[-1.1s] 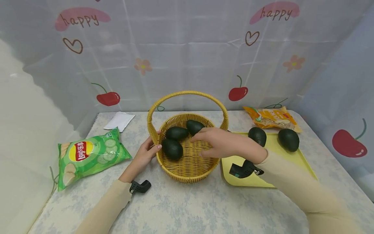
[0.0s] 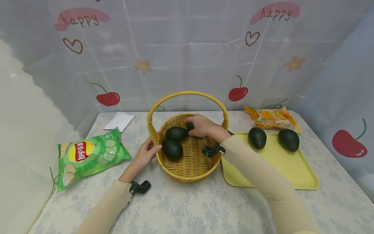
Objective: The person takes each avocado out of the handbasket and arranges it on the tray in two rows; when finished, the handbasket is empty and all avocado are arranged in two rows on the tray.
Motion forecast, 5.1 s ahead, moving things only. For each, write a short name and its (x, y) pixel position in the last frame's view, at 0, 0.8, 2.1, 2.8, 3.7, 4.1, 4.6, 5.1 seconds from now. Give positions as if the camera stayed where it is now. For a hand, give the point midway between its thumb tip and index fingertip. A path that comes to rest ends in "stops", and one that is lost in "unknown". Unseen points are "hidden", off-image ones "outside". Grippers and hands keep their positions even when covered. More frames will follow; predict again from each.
dark green avocado: (193, 127) (194, 131) (196, 133) (197, 140) (219, 150) (236, 154) (245, 158) (244, 162)
right hand: (187, 128) (192, 131) (193, 133) (193, 140) (216, 153) (232, 153) (243, 157) (243, 161)

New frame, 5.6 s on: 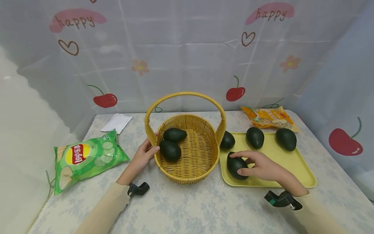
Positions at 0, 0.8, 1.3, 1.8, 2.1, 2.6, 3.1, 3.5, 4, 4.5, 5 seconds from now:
dark green avocado: (237, 166) (232, 170) stops
right hand: (235, 164) (232, 163) (234, 161) (235, 161) (236, 161) (230, 152) (201, 148) (184, 137) (176, 135) (174, 137) (173, 137)

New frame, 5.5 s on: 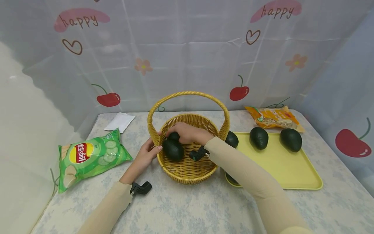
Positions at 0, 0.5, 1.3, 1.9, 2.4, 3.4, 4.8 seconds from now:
dark green avocado: (174, 136) (177, 135) (185, 131) (191, 135) (199, 146) (240, 156) (270, 169)
right hand: (175, 137) (175, 136) (181, 130) (187, 133) (196, 143) (239, 151) (266, 163)

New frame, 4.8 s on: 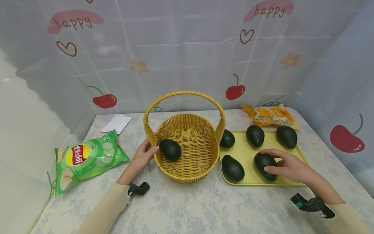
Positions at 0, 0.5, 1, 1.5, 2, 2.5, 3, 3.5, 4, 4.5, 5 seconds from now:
right hand: (262, 160) (263, 160) (264, 161) (265, 158) (268, 154) (256, 146) (229, 147) (200, 150) (180, 142) (171, 141) (167, 147)

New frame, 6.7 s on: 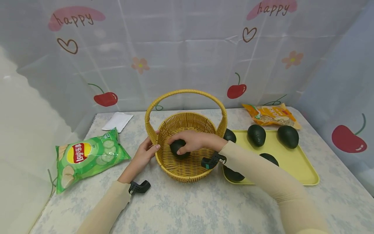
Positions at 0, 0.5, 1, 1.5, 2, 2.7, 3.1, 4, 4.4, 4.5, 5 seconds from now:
dark green avocado: (179, 149) (189, 148) (198, 148) (207, 148) (230, 151) (274, 151) (286, 151) (303, 159) (307, 165) stops
right hand: (174, 148) (184, 148) (193, 147) (203, 147) (228, 148) (273, 146) (286, 146) (296, 155) (301, 161) stops

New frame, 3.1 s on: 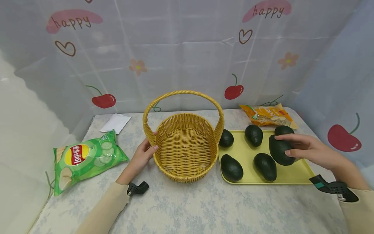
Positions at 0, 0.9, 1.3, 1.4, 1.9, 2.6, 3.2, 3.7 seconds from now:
dark green avocado: (282, 150) (299, 159) (304, 164) (304, 164) (305, 165) stops
right hand: (282, 145) (293, 155) (298, 160) (298, 161) (298, 159) (301, 158) (303, 154) unknown

